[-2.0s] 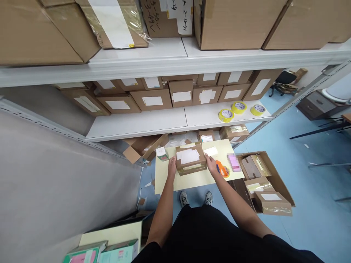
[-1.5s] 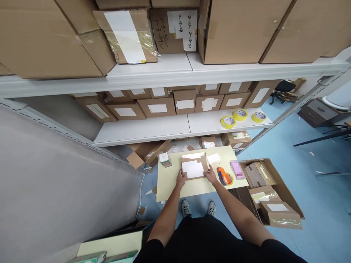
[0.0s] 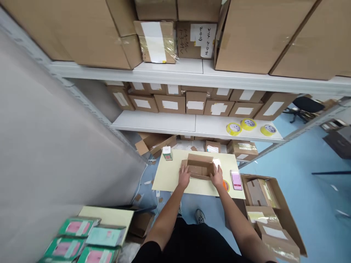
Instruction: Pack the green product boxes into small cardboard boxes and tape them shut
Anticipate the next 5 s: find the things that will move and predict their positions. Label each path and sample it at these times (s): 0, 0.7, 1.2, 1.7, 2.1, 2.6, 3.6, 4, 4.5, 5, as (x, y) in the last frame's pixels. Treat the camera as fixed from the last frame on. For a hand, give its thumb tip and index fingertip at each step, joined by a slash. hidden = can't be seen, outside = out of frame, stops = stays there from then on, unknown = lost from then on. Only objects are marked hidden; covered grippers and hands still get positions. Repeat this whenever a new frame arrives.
small cardboard box: (200, 167) (168, 224) outside outside outside hidden outside (191, 198) (183, 166) (174, 162)
white padding piece: hidden hidden hidden hidden hidden hidden outside (194, 213) (177, 166) (161, 157)
left hand: (189, 177)/(192, 177) (168, 238)/(171, 233) outside outside outside outside outside (178, 206)/(181, 202) (181, 176)/(183, 172) (162, 152)/(160, 147)
right hand: (211, 173)/(214, 164) (182, 195)/(171, 186) outside outside outside outside outside/(132, 252) (199, 183)/(197, 170) (193, 164)/(194, 156) (167, 148)/(166, 148)

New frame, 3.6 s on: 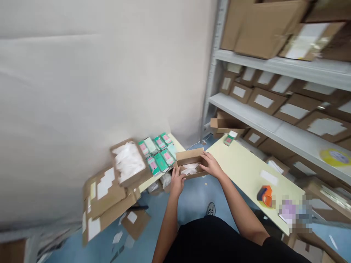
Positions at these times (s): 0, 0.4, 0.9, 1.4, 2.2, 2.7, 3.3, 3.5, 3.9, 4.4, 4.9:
small cardboard box: (191, 164) (251, 159) (250, 141) (244, 135) (244, 135) (245, 142) (249, 142) (254, 145) (250, 161) (209, 162) (137, 192)
green product box: (230, 138) (230, 138) (230, 138) (229, 134) (238, 136) (242, 156) (240, 153) (242, 155) (234, 167) (202, 166) (154, 188)
white padding piece: (190, 169) (260, 157) (255, 133) (244, 122) (244, 122) hidden hidden hidden hidden hidden hidden
left hand: (183, 178)/(187, 176) (224, 166)/(227, 166) (233, 154)/(237, 153) (230, 129)/(229, 126) (234, 123)/(232, 122) (237, 150)/(239, 143) (232, 153)/(233, 152) (234, 155)/(234, 155) (228, 170)/(229, 171) (197, 177)/(198, 177) (146, 204)/(148, 203)
right hand: (201, 165)/(199, 155) (255, 163)/(259, 154) (256, 149)/(260, 146) (237, 128)/(234, 129) (248, 134)/(247, 136) (257, 150)/(260, 153) (251, 155)/(256, 153) (254, 159)/(261, 155) (253, 166)/(257, 160) (214, 161)/(214, 153) (147, 176)/(146, 167)

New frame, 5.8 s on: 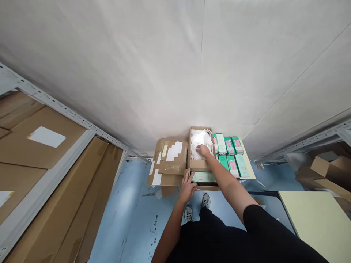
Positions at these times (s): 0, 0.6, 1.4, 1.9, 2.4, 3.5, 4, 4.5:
small cardboard box: (203, 178) (202, 181) (249, 205) outside outside outside outside outside
green product box: (204, 178) (202, 181) (248, 210) outside outside outside outside hidden
white padding piece: (196, 150) (201, 148) (246, 207) outside outside hidden hidden hidden
left hand: (195, 189)/(197, 188) (193, 192)/(195, 191) (232, 214)/(234, 214) (307, 252)/(309, 254) (346, 256)/(350, 260) (325, 236)/(338, 238) (341, 235)/outside (345, 243)/(350, 245)
right hand: (197, 150)/(196, 149) (206, 152)/(204, 148) (262, 222)/(258, 209) outside outside outside outside outside

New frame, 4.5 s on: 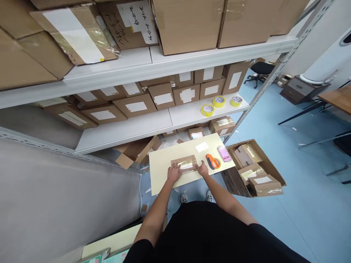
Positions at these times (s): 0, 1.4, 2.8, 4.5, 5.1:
orange and blue tape dispenser: (212, 161) (187, 157) (189, 160) (190, 162) (214, 156)
left hand: (180, 171)/(181, 165) (184, 174)/(182, 165) (171, 159)/(173, 159) (178, 164)/(178, 165) (181, 163)/(179, 162)
right hand: (197, 165)/(201, 160) (187, 162)/(187, 161) (188, 162)/(192, 162) (189, 163)/(193, 160) (213, 156)/(216, 154)

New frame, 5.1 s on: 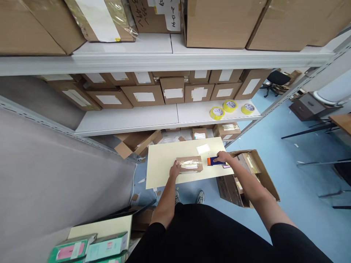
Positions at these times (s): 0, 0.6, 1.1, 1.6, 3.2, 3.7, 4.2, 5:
small cardboard box: (189, 164) (172, 166) (187, 168) (185, 164) (182, 162) (178, 166) (186, 162) (186, 162)
orange and blue tape dispenser: (214, 161) (175, 161) (189, 164) (205, 168) (197, 163) (182, 161) (212, 164) (209, 162)
left hand: (180, 162)/(177, 161) (161, 159)/(163, 160) (180, 159)/(181, 162) (176, 157)/(178, 160) (171, 158)/(167, 157) (173, 156)/(173, 157) (180, 155)/(179, 156) (179, 156)/(178, 156)
right hand: (213, 161)/(217, 159) (174, 164)/(181, 160) (188, 163)/(195, 162) (204, 166)/(210, 169) (196, 163)/(202, 165) (181, 159)/(186, 157) (209, 163)/(216, 163) (209, 168)/(209, 164)

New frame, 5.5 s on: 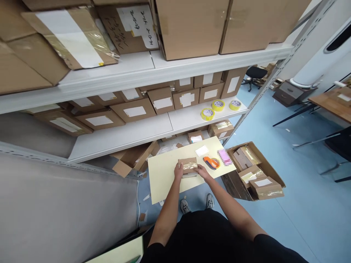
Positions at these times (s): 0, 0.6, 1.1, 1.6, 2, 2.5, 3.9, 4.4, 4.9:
white label sheet: (202, 150) (202, 150) (201, 149) (201, 150) (208, 144) (213, 141) (187, 148) (188, 148) (191, 151)
left hand: (181, 163)/(180, 161) (186, 173)/(182, 167) (182, 175)/(181, 170) (179, 176)/(179, 171) (203, 146)/(203, 143) (208, 141)/(204, 143) (193, 154)/(191, 156) (193, 154)/(191, 158) (193, 153)/(180, 149)
right hand: (193, 168)/(192, 166) (196, 167)/(195, 157) (204, 150)/(207, 148) (206, 148)/(206, 149) (213, 144)/(214, 147) (222, 138)/(222, 142) (202, 150)/(201, 152) stops

